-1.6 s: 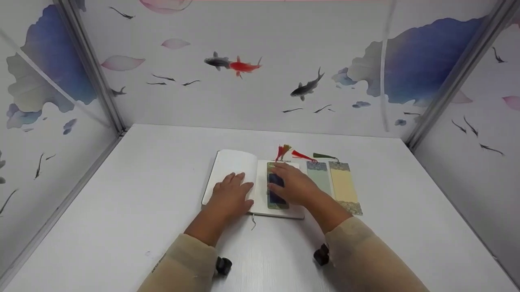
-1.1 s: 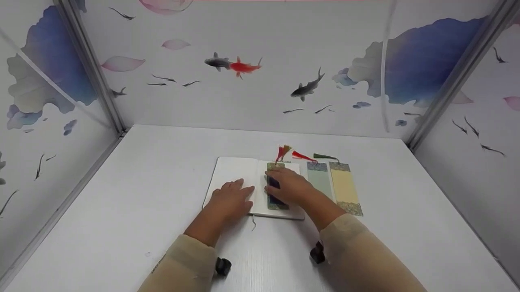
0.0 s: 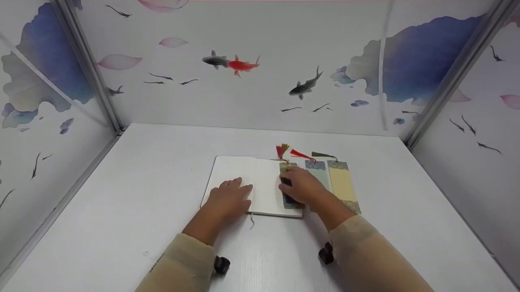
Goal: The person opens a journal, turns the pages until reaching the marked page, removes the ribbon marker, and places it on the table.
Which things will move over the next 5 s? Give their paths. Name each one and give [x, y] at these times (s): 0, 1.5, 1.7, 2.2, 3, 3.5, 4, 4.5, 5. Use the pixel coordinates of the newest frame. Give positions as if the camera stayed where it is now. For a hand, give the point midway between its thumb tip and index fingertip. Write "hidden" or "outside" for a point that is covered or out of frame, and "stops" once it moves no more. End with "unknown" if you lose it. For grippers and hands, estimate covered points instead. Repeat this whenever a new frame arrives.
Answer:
navy and green tasseled bookmark: [291, 186] [319, 174] [333, 171] [359, 173] [366, 188] stops
right hand: [282, 182] [331, 164] [344, 162] [373, 166] [379, 178] [368, 170] [337, 168] [314, 173] [294, 185]

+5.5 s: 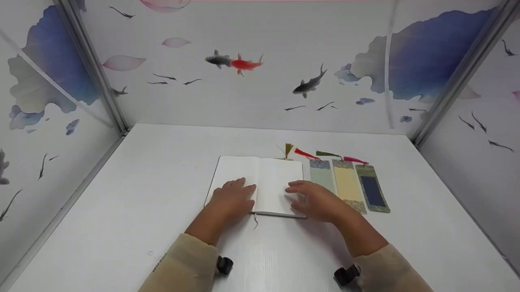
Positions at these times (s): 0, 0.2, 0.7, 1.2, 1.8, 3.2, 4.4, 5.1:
right hand: [291, 199] [291, 203] [291, 208] [292, 212] [297, 206] [292, 182] [292, 210] [294, 211]

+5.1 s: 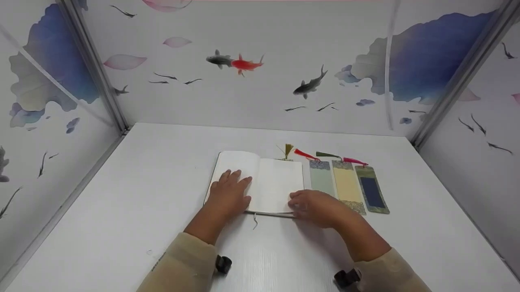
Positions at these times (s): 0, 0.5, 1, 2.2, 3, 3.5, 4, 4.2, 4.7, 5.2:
cream bookmark with olive tassel: hidden [287, 202] [287, 202] [287, 202] [286, 187] [285, 187] [289, 187] [293, 187] [295, 184] [302, 180]
left hand: [255, 187] [255, 190] [263, 195] [260, 179] [260, 183] [258, 191] unknown
right hand: [294, 212] [298, 208] [297, 194] [295, 185] [284, 184] [278, 183] [282, 185] [286, 186] [303, 176] [315, 171]

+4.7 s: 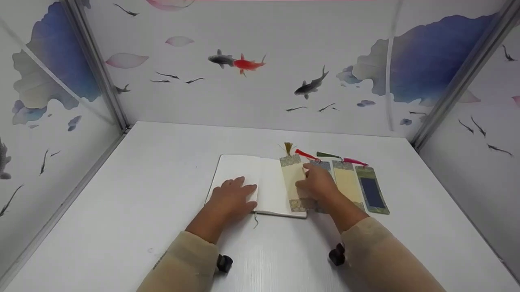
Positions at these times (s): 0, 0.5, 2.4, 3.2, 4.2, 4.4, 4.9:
cream bookmark with olive tassel: [297, 183] [303, 180] hidden [397, 196] stops
right hand: [304, 176] [316, 171] unknown

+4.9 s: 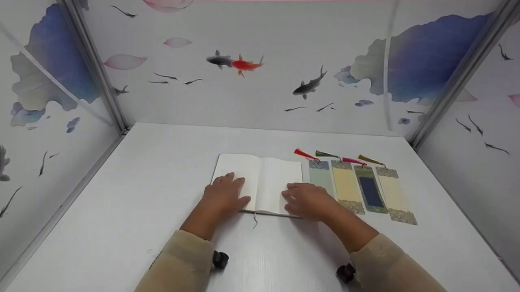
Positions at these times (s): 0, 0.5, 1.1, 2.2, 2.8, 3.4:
green journal with blank pages: [257, 185] [257, 184] [258, 180] [274, 183] [276, 183] [279, 181]
left hand: [250, 188] [235, 183] [242, 164] [268, 164] [275, 168] [280, 177]
right hand: [287, 201] [287, 201] [288, 201] [280, 167] [275, 166] [289, 169]

